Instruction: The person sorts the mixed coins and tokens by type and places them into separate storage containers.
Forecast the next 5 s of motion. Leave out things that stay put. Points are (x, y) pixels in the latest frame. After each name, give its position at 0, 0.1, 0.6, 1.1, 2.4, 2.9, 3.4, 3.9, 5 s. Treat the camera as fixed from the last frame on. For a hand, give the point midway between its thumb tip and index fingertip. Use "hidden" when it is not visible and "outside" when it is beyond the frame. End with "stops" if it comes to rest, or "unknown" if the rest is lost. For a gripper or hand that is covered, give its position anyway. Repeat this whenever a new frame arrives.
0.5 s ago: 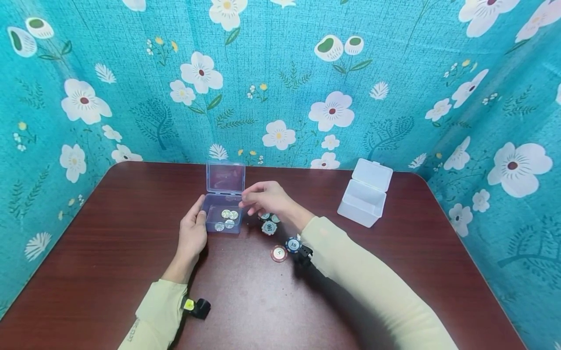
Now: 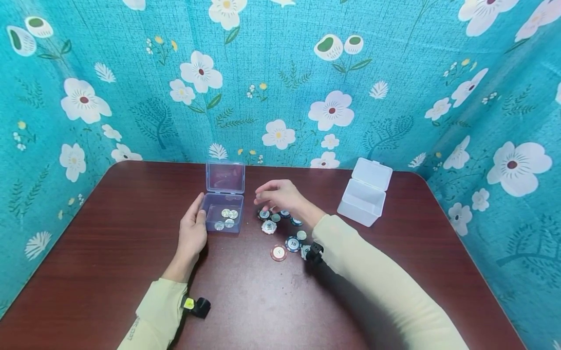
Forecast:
right hand: (260, 195) (265, 193) (278, 198) (276, 204) (278, 210) (278, 209) (278, 208) (278, 208) (272, 203)

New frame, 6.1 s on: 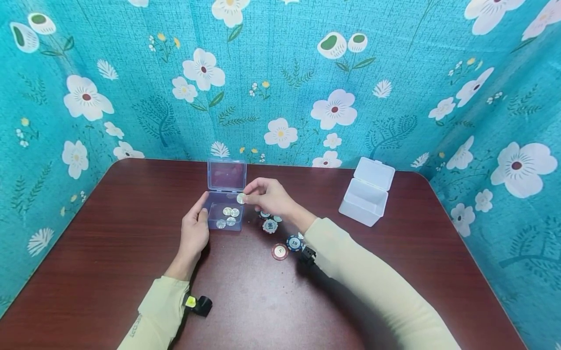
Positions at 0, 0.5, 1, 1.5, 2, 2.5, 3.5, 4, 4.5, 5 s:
silver coin: (241, 198) (235, 201) (231, 215) stops
right hand: (248, 197) (240, 200) (244, 201) (262, 203) (278, 213) (281, 218) stops

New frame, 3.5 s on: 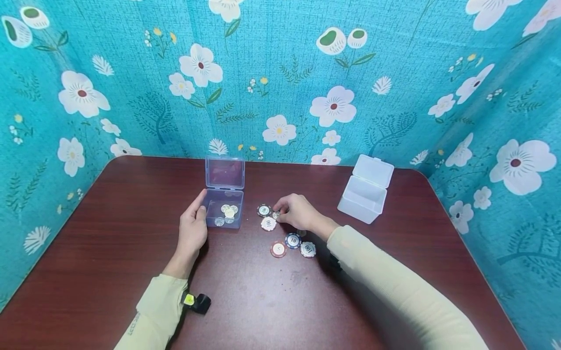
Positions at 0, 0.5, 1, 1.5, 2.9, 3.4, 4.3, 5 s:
silver coin: (276, 215) (276, 214) (277, 214) (278, 214) (278, 215) (274, 213) (254, 208) (238, 204)
right hand: (279, 215) (281, 216) (281, 216) (282, 216) (282, 216) (277, 212) (259, 207) (243, 203)

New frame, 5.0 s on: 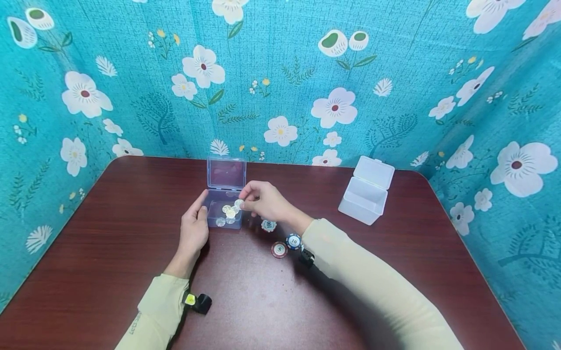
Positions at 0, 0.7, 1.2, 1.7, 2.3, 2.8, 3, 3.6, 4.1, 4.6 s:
silver coin: (239, 204) (225, 205) (219, 209) (218, 218) stops
right hand: (245, 203) (231, 202) (225, 203) (225, 205) (243, 211) (269, 219) (282, 224) (310, 234) (313, 235) (307, 238)

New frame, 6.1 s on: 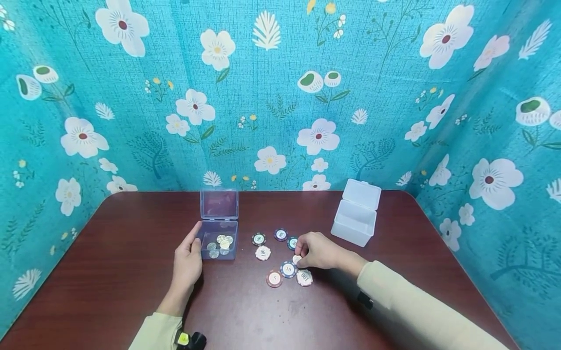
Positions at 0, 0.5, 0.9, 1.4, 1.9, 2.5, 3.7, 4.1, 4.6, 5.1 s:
silver coin: (297, 260) (297, 260) (296, 259) (293, 255) (281, 249) (261, 244) (225, 232) (219, 230) (220, 236) (220, 236)
right hand: (302, 262) (301, 261) (301, 261) (297, 255) (285, 250) (266, 245) (228, 232) (222, 230) (221, 228) (241, 228)

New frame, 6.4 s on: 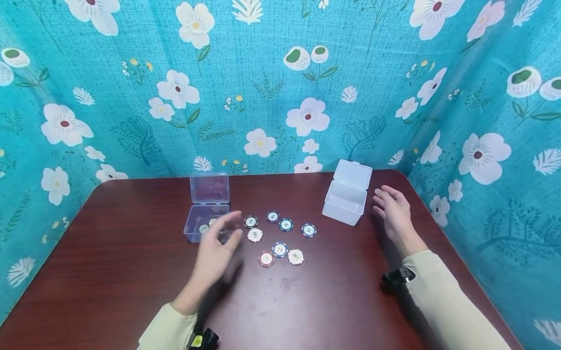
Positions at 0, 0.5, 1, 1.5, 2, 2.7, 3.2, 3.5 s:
red and white poker chip: (266, 259) (266, 259) (265, 261) (267, 261) (267, 261) (266, 262) (269, 256) (276, 247)
left hand: (244, 223) (273, 252) (273, 259) (275, 260) (274, 262) (272, 261) (274, 254) (280, 246)
right hand: (384, 186) (372, 184) (361, 187) stops

